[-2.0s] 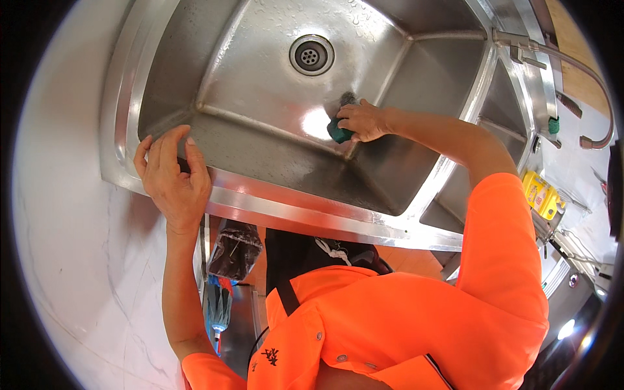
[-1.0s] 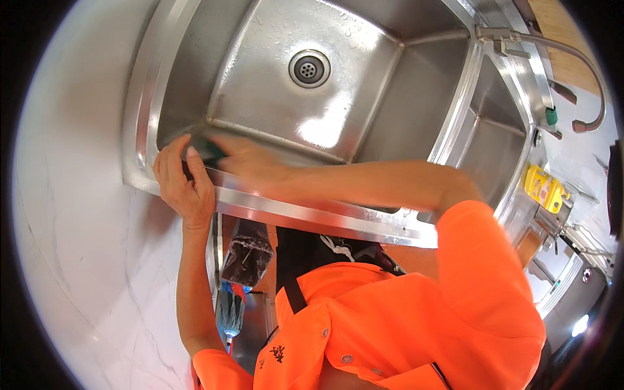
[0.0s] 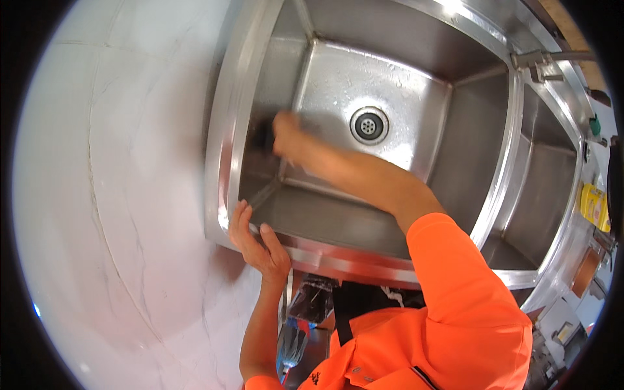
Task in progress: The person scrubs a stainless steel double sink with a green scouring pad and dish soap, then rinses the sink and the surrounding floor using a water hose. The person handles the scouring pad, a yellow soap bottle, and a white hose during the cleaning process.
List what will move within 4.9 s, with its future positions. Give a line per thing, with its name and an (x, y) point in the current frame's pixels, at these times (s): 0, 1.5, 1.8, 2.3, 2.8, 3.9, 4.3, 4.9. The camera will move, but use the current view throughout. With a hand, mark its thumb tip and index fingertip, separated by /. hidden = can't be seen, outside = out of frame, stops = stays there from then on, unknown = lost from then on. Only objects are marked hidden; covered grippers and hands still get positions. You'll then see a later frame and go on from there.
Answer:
green scouring pad with steel wool: (264, 136) (270, 139) (279, 46) (267, 191) (260, 136) (320, 6) (343, 19) (417, 77)
left hand: (260, 227)/(246, 209) (266, 226)/(250, 207) (258, 227)/(242, 207) (247, 239)/(230, 216) (247, 231)/(231, 214) (257, 223)/(240, 209) (257, 221)/(242, 206) (261, 224)/(245, 209)
right hand: (270, 115)/(269, 117) (267, 134)/(281, 119) (285, 45)/(289, 40) (271, 193)/(272, 195) (271, 144)/(265, 137) (346, 32)/(340, 28) (364, 43)/(362, 42) (416, 84)/(412, 71)

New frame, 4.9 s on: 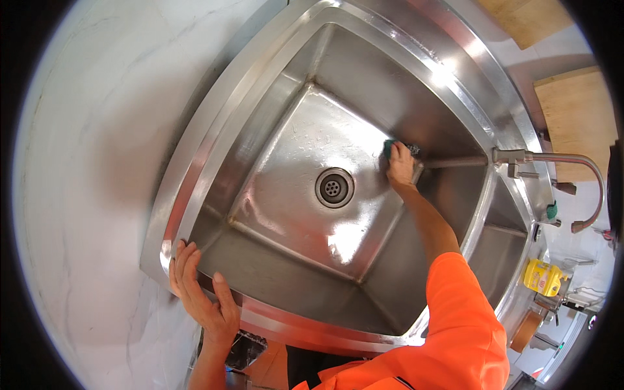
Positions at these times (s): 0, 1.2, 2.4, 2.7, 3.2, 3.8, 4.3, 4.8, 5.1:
green scouring pad with steel wool: (394, 150) (442, 131) (308, 91) (312, 73) (274, 139) (328, 152) (350, 174) (321, 148) (396, 183)
left hand: (213, 275)/(196, 253) (217, 275)/(198, 252) (214, 284)/(202, 259) (221, 280)/(208, 260) (217, 283)/(204, 258) stops
right hand: (390, 156)/(390, 143) (448, 152)/(449, 152) (305, 101)/(312, 91) (315, 66)/(321, 68) (269, 152)/(272, 141) (333, 169)/(335, 154) (354, 189)/(348, 179) (327, 164)/(320, 155) (392, 187)/(393, 179)

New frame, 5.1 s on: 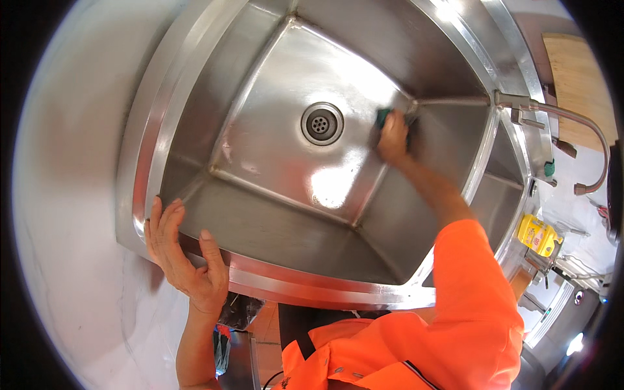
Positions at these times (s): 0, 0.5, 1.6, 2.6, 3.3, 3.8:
green scouring pad with steel wool: (388, 120) (310, 146) (361, 206) (401, 304) (497, 270) (495, 277)
left hand: (199, 232)/(181, 209) (201, 233)/(182, 211) (198, 229)/(182, 208) (185, 202)/(174, 183) (362, 319)/(367, 308) (432, 279)/(440, 270)
right hand: (384, 124)/(385, 116) (316, 159)/(303, 153) (369, 211)/(366, 208) (389, 304)/(396, 293) (485, 264)/(489, 253) (495, 272)/(491, 260)

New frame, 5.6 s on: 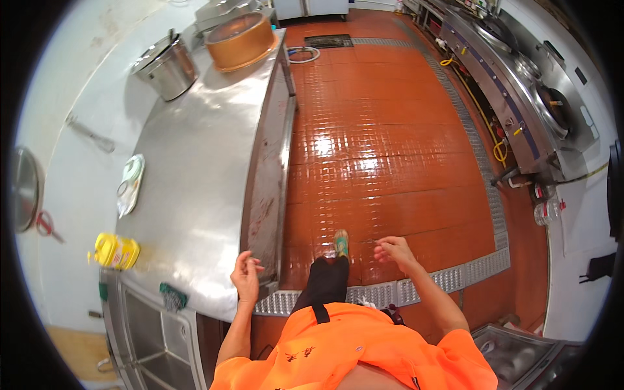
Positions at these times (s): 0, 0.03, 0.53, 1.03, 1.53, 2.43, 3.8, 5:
white water hose: (303, 55) (303, 55) (303, 55) (303, 55) (303, 55) (303, 55) (314, 34) (340, 59)
left hand: (250, 258)/(249, 250) (262, 248)/(263, 242) (328, 121)/(330, 119) (327, 67)/(328, 66) (314, 28)/(314, 28) outside outside (341, 12)/(336, 15)
right hand: (383, 238)/(379, 239) (382, 229)/(378, 229) (447, 203)/(445, 204) (417, 88)/(416, 90) (389, 46)/(387, 47) (304, 3)/(302, 5) outside (352, 14)/(351, 14)

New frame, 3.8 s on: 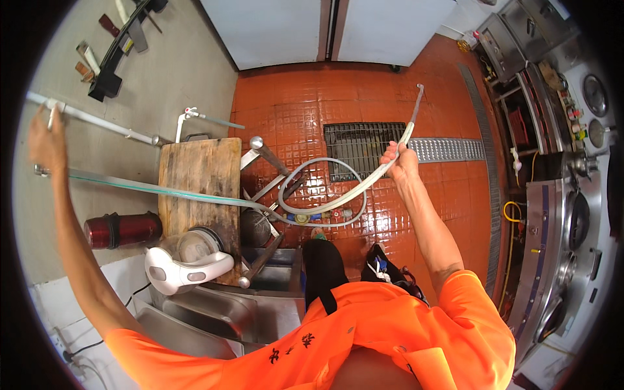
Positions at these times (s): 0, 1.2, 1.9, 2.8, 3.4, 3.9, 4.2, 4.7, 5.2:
white water hose: (359, 190) (394, 234) (415, 255) (429, 323) (405, 381) outside outside outside outside
left hand: (73, 97)/(63, 91) (446, 257)/(432, 249) (454, 297)/(450, 291) (458, 358)/(458, 356) outside outside outside outside outside
right hand: (401, 142)/(392, 142) (458, 233)/(455, 234) (474, 277)/(472, 278) (452, 373)/(453, 371) outside outside outside outside outside

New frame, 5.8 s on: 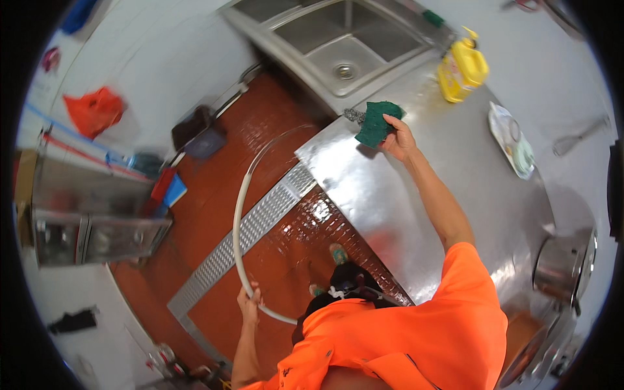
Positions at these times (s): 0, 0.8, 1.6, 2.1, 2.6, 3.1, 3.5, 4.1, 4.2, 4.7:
green scouring pad with steel wool: (375, 123) (250, 150) (257, 136) (384, 109) (456, 139) (442, 142) (453, 246) (392, 223) (397, 232) (460, 298)
white water hose: (238, 253) (240, 246) (238, 232) (222, 242) (240, 237) (242, 231) (248, 232) (252, 245) (252, 247) (261, 278)
left hand: (257, 286)/(256, 285) (254, 273)/(258, 281) (250, 257)/(253, 264) (236, 258)/(238, 267) (256, 255)/(257, 260) (263, 252)/(263, 259) (263, 254)/(263, 260) (264, 251)/(263, 260) (264, 252)/(263, 261) (280, 284)/(280, 294)
right hand: (382, 117)/(372, 113) (265, 154)/(250, 153) (263, 134)/(263, 135) (401, 103)/(395, 110) (462, 137)/(472, 132) (446, 150)/(454, 138) (452, 244)/(464, 238) (386, 224)/(399, 213) (391, 231)/(403, 219) (356, 288)/(360, 273)

